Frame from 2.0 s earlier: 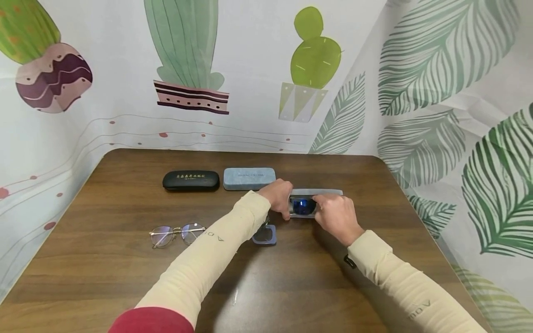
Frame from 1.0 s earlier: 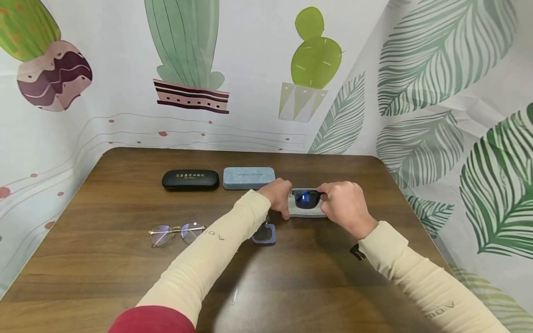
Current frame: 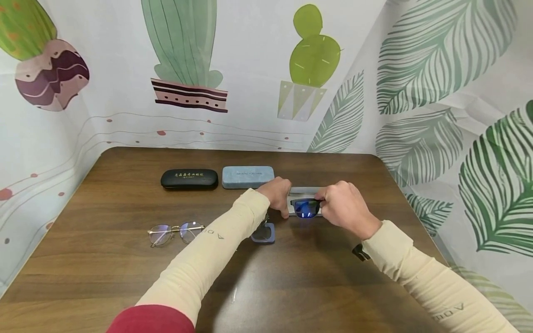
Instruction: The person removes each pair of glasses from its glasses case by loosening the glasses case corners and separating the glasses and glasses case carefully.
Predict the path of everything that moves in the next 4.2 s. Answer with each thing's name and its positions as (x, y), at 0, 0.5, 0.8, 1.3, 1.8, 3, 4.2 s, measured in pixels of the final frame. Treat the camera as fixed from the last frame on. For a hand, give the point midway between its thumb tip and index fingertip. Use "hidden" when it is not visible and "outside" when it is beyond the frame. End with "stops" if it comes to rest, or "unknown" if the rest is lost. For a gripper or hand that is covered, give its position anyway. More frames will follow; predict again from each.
black sunglasses with blue mirrored lenses: (318, 207) (316, 217) (313, 224) (311, 234) (310, 237) stops
right hand: (326, 201) (324, 213) (323, 221) (319, 227) (317, 229) (311, 236) (329, 188)

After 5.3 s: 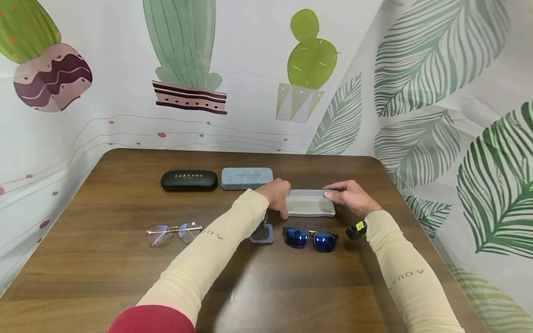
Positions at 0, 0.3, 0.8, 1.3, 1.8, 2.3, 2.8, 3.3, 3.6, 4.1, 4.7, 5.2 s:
gray glasses case: (310, 203) (309, 203) (309, 203) (310, 203) (310, 204) (310, 203) (310, 203) (311, 203) (311, 204) (311, 204) (312, 192) (315, 177)
left hand: (288, 210) (288, 210) (289, 209) (289, 208) (289, 209) (290, 208) (291, 204) (294, 205) (293, 207) (293, 207) (295, 195) (297, 178)
right hand: (326, 192) (326, 193) (326, 195) (325, 196) (326, 198) (326, 200) (326, 203) (325, 204) (325, 206) (327, 206) (329, 193) (332, 179)

